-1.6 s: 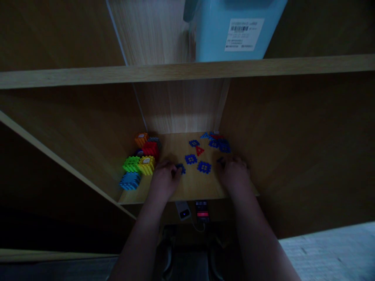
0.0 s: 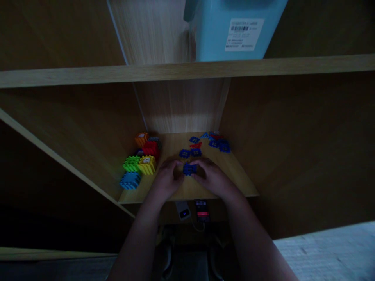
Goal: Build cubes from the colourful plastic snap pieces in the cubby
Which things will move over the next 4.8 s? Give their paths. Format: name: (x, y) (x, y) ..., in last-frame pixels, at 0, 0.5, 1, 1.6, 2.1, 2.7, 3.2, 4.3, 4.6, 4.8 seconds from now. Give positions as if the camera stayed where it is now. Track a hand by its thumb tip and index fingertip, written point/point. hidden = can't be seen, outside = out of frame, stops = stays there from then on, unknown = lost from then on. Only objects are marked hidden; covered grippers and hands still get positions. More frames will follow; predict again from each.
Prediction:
dark blue square snap piece: hidden hidden hidden hidden hidden (201, 160) (190, 165) (188, 165) (188, 168) (189, 168)
left hand: (181, 175)/(183, 166) (180, 175)/(184, 171) (180, 175)/(184, 172) (180, 175)/(185, 172) (181, 175)/(185, 171) (188, 173)/(185, 167) (191, 176)/(190, 162) (181, 170)/(181, 165) (182, 175)/(184, 171) (183, 176)/(184, 171)
right hand: (193, 174)/(190, 167) (195, 175)/(191, 166) (194, 175)/(191, 166) (210, 161)/(219, 153) (212, 151)/(217, 145) (203, 162)/(202, 156) (198, 169)/(193, 169) (194, 171)/(194, 166) (194, 173)/(194, 168) (194, 174)/(193, 168)

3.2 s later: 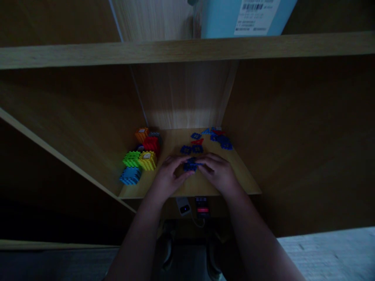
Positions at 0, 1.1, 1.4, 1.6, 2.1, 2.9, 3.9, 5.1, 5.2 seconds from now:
dark blue square snap piece: hidden hidden hidden hidden hidden hidden hidden (202, 155) (191, 162)
left hand: (192, 172)/(191, 159) (181, 166)/(182, 161) (183, 172)/(185, 167) (183, 172)/(185, 167) (182, 171)/(185, 167) (180, 173)/(182, 164) (174, 168)/(178, 165) (180, 167)/(181, 160) (184, 167)/(183, 155)
right hand: (199, 165)/(194, 165) (196, 167)/(196, 162) (195, 170)/(195, 164) (195, 170)/(194, 164) (195, 170)/(194, 164) (194, 170)/(194, 162) (209, 156)/(206, 152) (204, 160)/(203, 153) (199, 165)/(197, 163)

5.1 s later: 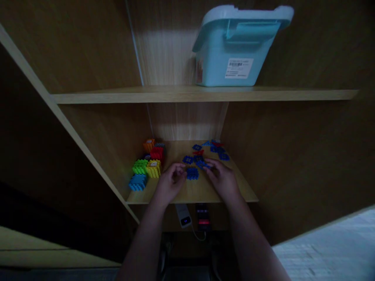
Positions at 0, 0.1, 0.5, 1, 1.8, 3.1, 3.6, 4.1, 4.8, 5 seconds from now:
dark blue square snap piece: (203, 164) (193, 170) stops
left hand: (184, 174)/(185, 168) (187, 174)/(186, 163) (189, 177)/(191, 174) (188, 176)/(188, 172) (185, 179)/(187, 173) (185, 178)/(188, 174) (185, 179)/(188, 174) (185, 178)/(188, 174) (180, 175)/(183, 172) (180, 175)/(184, 173)
right hand: (205, 169)/(204, 162) (201, 173)/(198, 171) (197, 178)/(195, 174) (197, 175)/(197, 171) (197, 177)/(197, 170) (202, 177)/(200, 169) (201, 178)/(198, 172) (201, 178)/(198, 172) (216, 156)/(216, 151) (218, 153)/(219, 149)

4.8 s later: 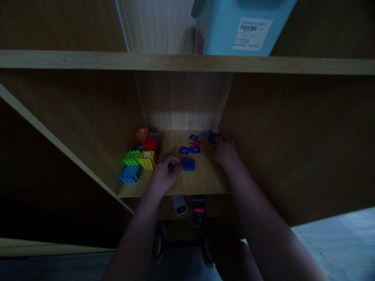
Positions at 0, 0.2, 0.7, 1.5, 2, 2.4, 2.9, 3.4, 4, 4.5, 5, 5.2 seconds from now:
dark blue square snap piece: hidden hidden (221, 145) (188, 161) (189, 160) (188, 161) stops
right hand: (213, 147)/(214, 141) (215, 143)/(217, 140) (218, 149)/(226, 143) (192, 170)/(194, 160) (193, 165)/(197, 157) (193, 167)/(195, 158) (193, 167)/(196, 158) (194, 168)/(195, 159) (193, 169)/(194, 159) (193, 170)/(194, 158) (195, 164)/(196, 158) (197, 160)/(197, 155)

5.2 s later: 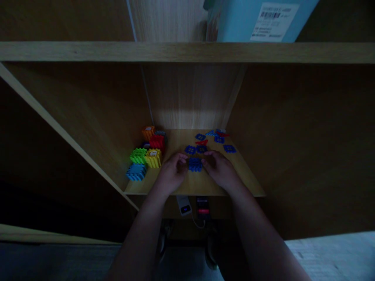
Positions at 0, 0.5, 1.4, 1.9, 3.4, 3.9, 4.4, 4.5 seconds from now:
dark blue square snap piece: (200, 137) (199, 138) (200, 144) (195, 160) stops
left hand: (182, 167)/(188, 160) (182, 167)/(188, 161) (185, 163)/(188, 159) (190, 164)/(193, 163) (188, 165)/(188, 160) stops
right hand: (204, 159)/(204, 154) (198, 138)/(203, 138) (206, 142)/(207, 142) (203, 157)/(201, 160) (201, 165)/(203, 156) (200, 167)/(201, 158) stops

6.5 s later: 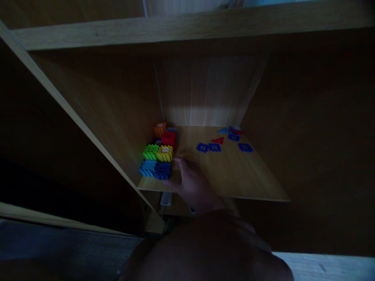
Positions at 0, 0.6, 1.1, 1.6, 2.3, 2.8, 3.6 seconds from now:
dark blue square snap piece: (203, 148) (203, 155) (202, 157) (206, 160) (210, 163) stops
dark blue square snap piece: (214, 148) (214, 148) (215, 148) (227, 162) (211, 160) (210, 161) (208, 163)
left hand: outside (225, 195)/(219, 199) (206, 170)/(208, 162) (203, 168)/(207, 160) (202, 168)/(206, 163) stops
right hand: (167, 179)/(174, 161) (201, 165)/(200, 158) (216, 163)/(212, 150) (224, 165)/(226, 158) (216, 167)/(217, 158) (216, 168)/(213, 157) (213, 169)/(211, 160)

